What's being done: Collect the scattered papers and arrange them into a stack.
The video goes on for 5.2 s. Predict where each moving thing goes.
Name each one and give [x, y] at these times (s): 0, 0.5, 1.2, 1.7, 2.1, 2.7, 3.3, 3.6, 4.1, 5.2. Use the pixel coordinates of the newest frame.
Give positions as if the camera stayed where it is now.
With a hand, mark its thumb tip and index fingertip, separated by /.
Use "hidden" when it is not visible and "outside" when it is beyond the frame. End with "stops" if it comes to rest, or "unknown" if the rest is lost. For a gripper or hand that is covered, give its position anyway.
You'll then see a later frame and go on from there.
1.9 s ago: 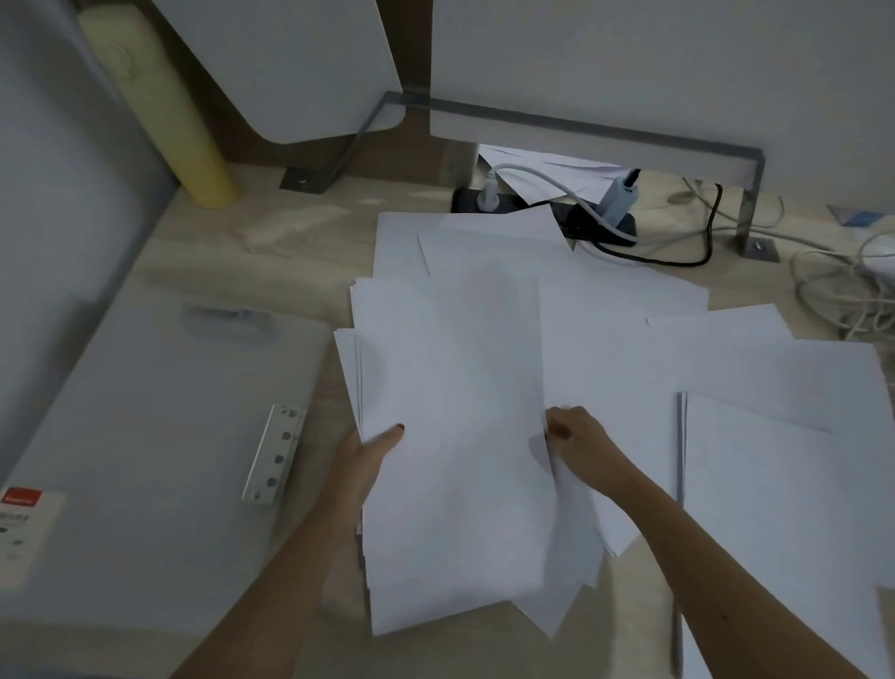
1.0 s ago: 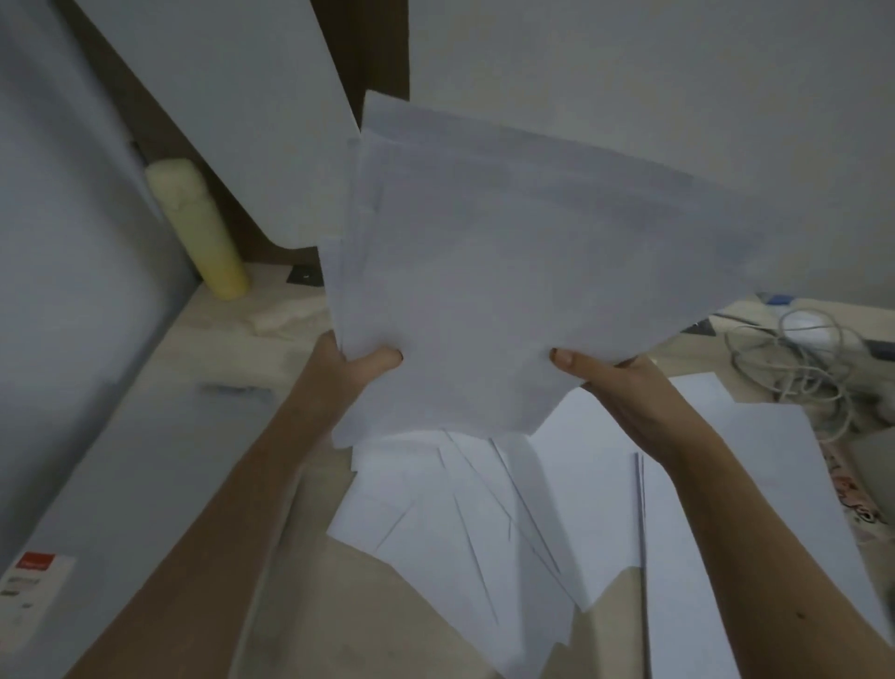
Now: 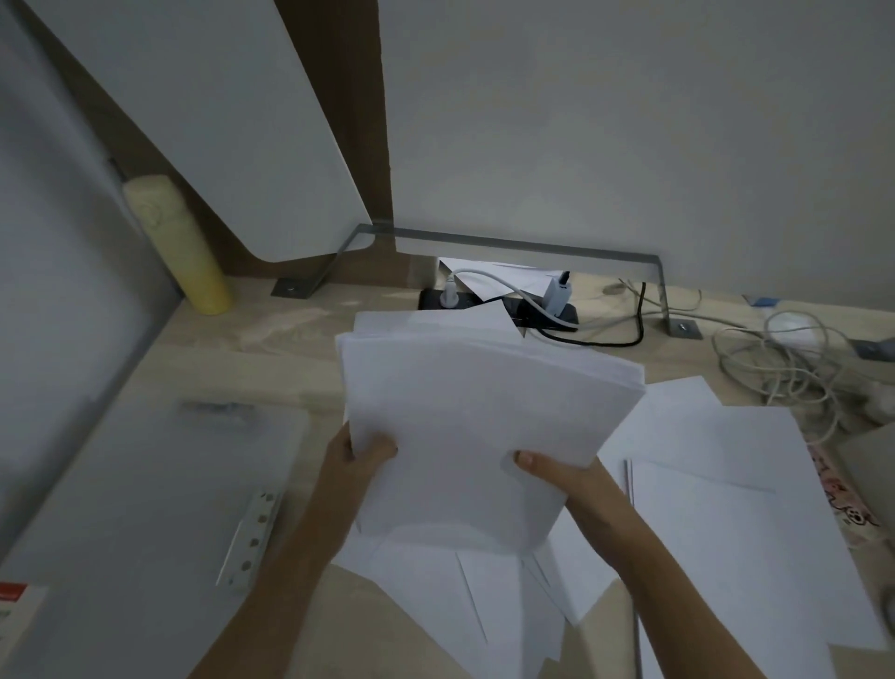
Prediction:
white paper stack: [468, 434] [524, 439] [761, 635] [738, 627] [728, 615] [741, 590] stops
bundle of white paper sheets: [538, 581] [538, 581] [538, 581] [538, 581] [538, 581] [589, 479] [576, 443] [532, 445] [468, 476] [432, 523]
left hand: [401, 447]/[404, 424] [445, 444]/[449, 434] [654, 563]/[670, 575] [655, 571]/[641, 535] [653, 569]/[649, 538] [478, 473]/[450, 479] [506, 458]/[500, 466] [430, 464]/[418, 454] [372, 500]/[356, 486] [356, 544]/[336, 514]
right hand: [523, 463]/[511, 422] [573, 451]/[566, 445] [811, 599]/[847, 629] [779, 608]/[807, 576] [773, 589]/[799, 594] [600, 508]/[595, 469] [617, 591]/[598, 529] [620, 564]/[604, 518] [544, 531]/[556, 465] [555, 588]/[563, 592]

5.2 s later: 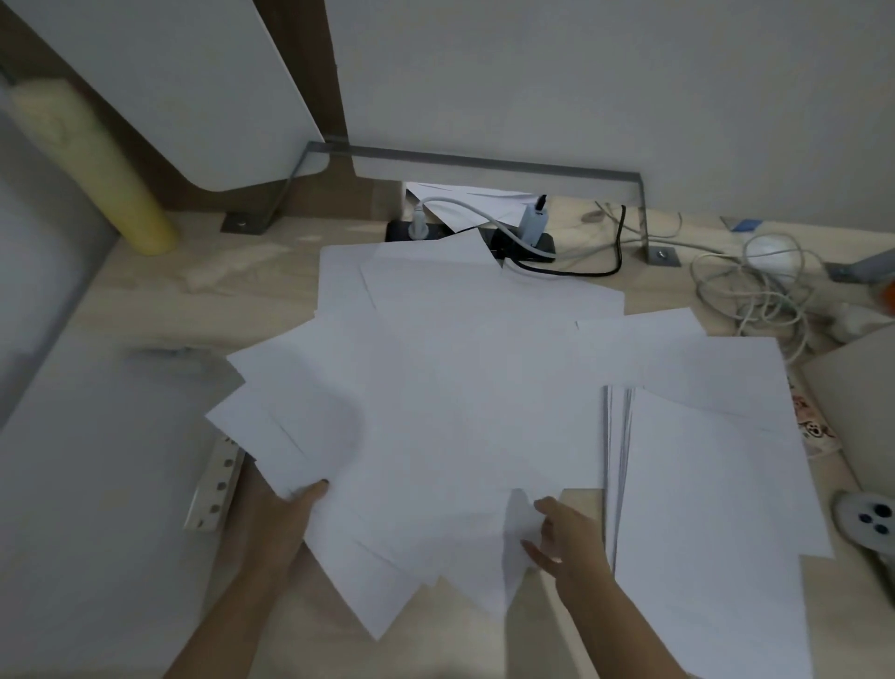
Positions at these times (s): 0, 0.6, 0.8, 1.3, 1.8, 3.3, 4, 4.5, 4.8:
bundle of white paper sheets: [399, 455] [396, 434] [398, 425] [341, 463] [364, 445] [375, 464] [380, 461] [351, 402] [358, 267]
left hand: [329, 482]/[307, 455] [379, 492]/[387, 488] [370, 472]/[368, 462] [233, 493]/[237, 484] [285, 484]/[270, 460] [284, 496]/[238, 464] [303, 457]/[295, 440] [281, 414]/[277, 390] [264, 319]/[260, 281]
right hand: [530, 511]/[537, 514] [505, 513]/[502, 513] [532, 493]/[522, 510] [489, 452]/[513, 418] [476, 468]/[473, 440] [458, 417]/[481, 396] [425, 445]/[457, 432] [434, 413]/[418, 400] [463, 334]/[447, 312]

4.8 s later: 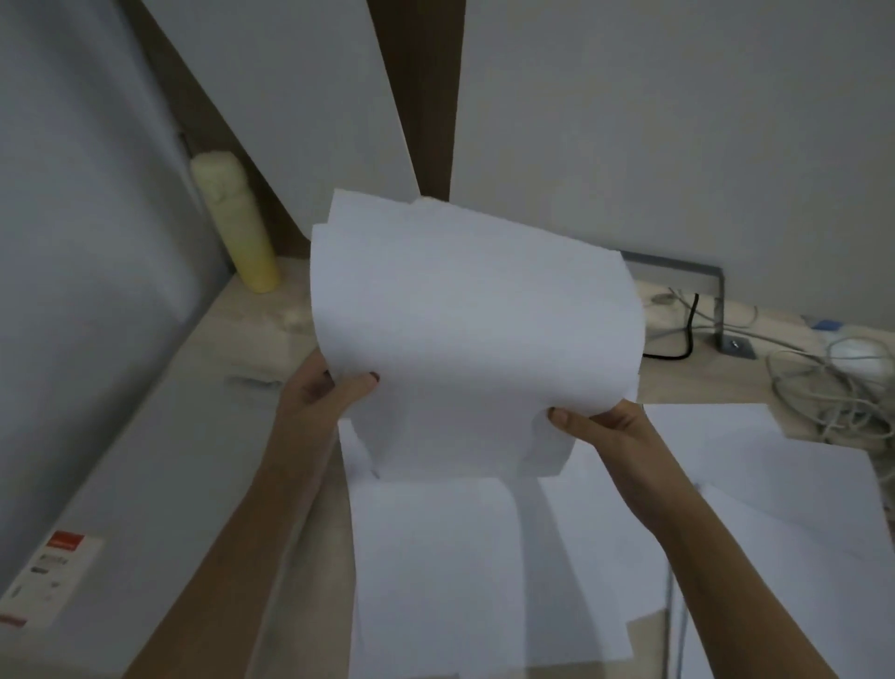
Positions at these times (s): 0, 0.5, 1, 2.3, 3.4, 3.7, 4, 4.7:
bundle of white paper sheets: [468, 343] [502, 411] [525, 533] [509, 455] [506, 373] [527, 337] [529, 261] [432, 305]
left hand: [378, 378]/[385, 347] [430, 389]/[434, 359] [383, 497]/[355, 456] [432, 398]/[405, 365] [456, 370]/[466, 351] [456, 350]/[462, 316] [421, 291]/[425, 263] [386, 275]/[386, 273]
right hand: [551, 413]/[539, 390] [573, 410]/[568, 387] [602, 489]/[604, 485] [604, 461]/[625, 456] [564, 420]/[593, 406] [593, 377]/[575, 351] [633, 319]/[608, 298] [651, 423]/[654, 447]

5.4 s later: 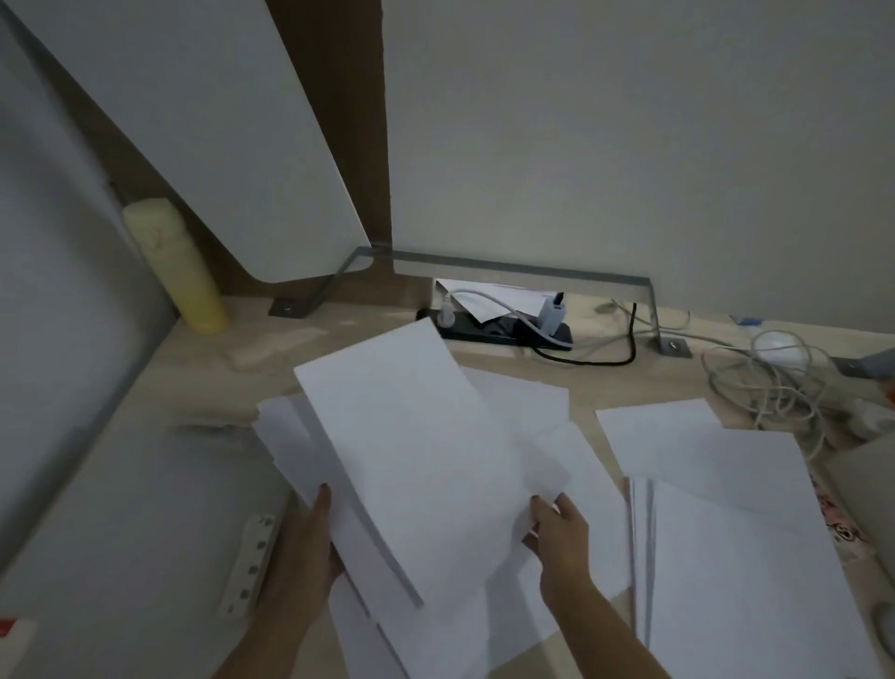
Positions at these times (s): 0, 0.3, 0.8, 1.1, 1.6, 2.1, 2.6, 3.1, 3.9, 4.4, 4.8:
bundle of white paper sheets: [413, 476] [411, 503] [449, 373] [460, 419] [472, 439] [596, 476] [742, 633] [733, 641] [739, 629] [722, 620] [717, 604]
pair of white paper sheets: [713, 455] [713, 455] [713, 455] [713, 455] [713, 455] [713, 455] [713, 455] [713, 455] [719, 472] [751, 447] [825, 417]
left hand: [330, 474]/[331, 480] [365, 507]/[357, 492] [372, 423]/[379, 419] [389, 422]/[367, 370] [403, 457]/[388, 418] [505, 455]/[506, 466] [666, 564]/[661, 576] [675, 595]/[633, 544] [651, 556]/[642, 545] [629, 550]/[619, 538] [613, 535]/[607, 522]
right hand: [537, 500]/[526, 485] [507, 557]/[510, 537] [525, 421]/[507, 401] [527, 434]/[520, 402] [517, 468]/[511, 442] [635, 461]/[636, 449] [807, 616]/[808, 647] [786, 627]/[799, 604] [808, 555]/[808, 562] [833, 491]/[828, 493] outside

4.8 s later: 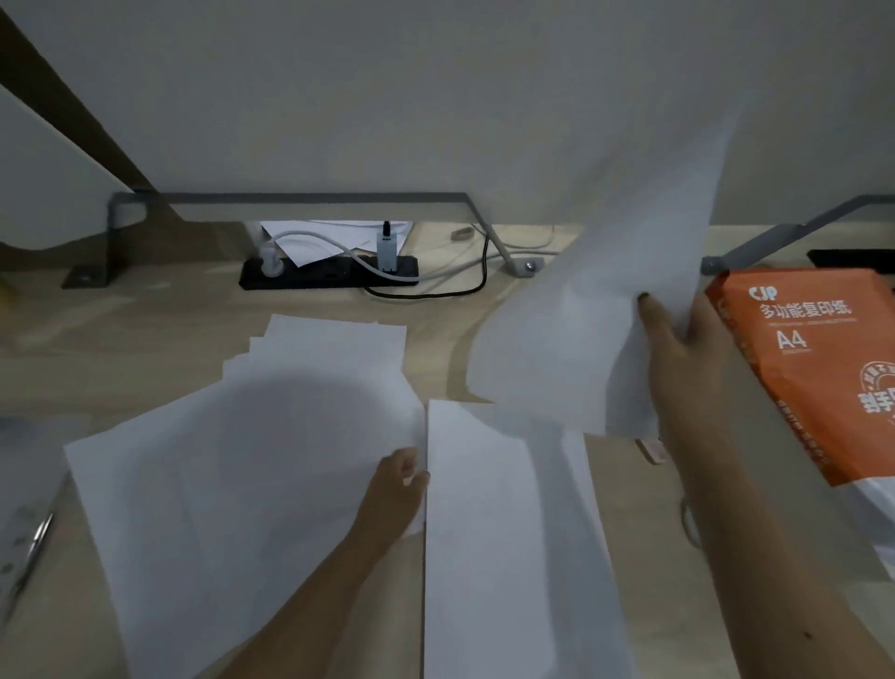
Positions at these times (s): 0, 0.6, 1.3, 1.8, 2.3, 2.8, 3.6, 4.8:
pair of white paper sheets: [601, 322] [317, 492] [308, 472] [292, 499] [272, 478] [243, 504] [230, 368] [250, 386]
loose white paper sheets: [266, 483] [266, 483] [177, 502] [221, 494] [230, 490] [233, 504] hidden hidden
left hand: [423, 471]/[424, 458] [152, 413]/[212, 423] [236, 436]/[244, 426] [175, 478]/[165, 497] [145, 521]/[140, 511] [146, 512]/[150, 511] [41, 411]/[52, 404] [99, 401]/[88, 384]
right hand: [650, 291]/[651, 270] [361, 539]/[367, 511] [357, 528]/[352, 523] [371, 484]/[361, 500] [344, 431]/[362, 412] [308, 488]/[316, 497] [239, 387]/[243, 346] [291, 396]/[288, 377]

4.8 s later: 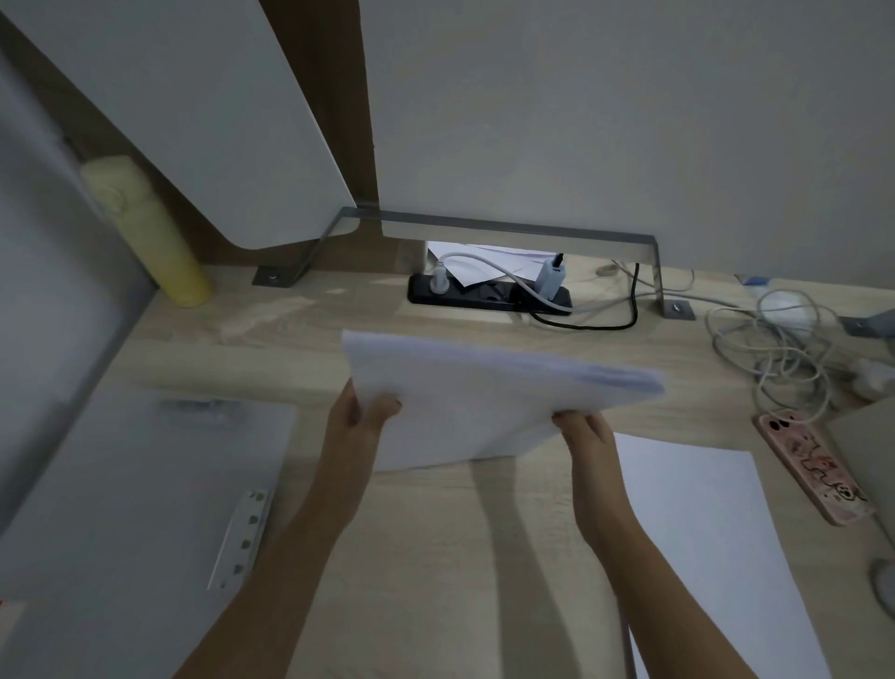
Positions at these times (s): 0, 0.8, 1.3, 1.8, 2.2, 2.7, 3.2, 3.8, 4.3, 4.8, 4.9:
pair of white paper sheets: [475, 399] [564, 502] [730, 580] [717, 579] [691, 588] [691, 421] [648, 461] [626, 429] [636, 445] [641, 440] [634, 444]
left hand: [407, 401]/[408, 385] [491, 448]/[501, 439] [643, 530]/[653, 531] [644, 539]/[636, 536] [627, 535]/[609, 531] [596, 455]/[595, 427] [557, 474]/[562, 443] [546, 451]/[548, 433] [577, 390]/[568, 389] [796, 456]/[708, 361] [756, 430]/[698, 367]
right hand: [553, 416]/[542, 397] [647, 482]/[631, 480] [807, 566]/[791, 556] [782, 567]/[767, 570] [740, 563]/[727, 546] [770, 463]/[735, 436] [712, 466]/[692, 430] [680, 454]/[683, 440] [663, 464]/[654, 434] [666, 461]/[642, 430] [668, 462]/[647, 432]

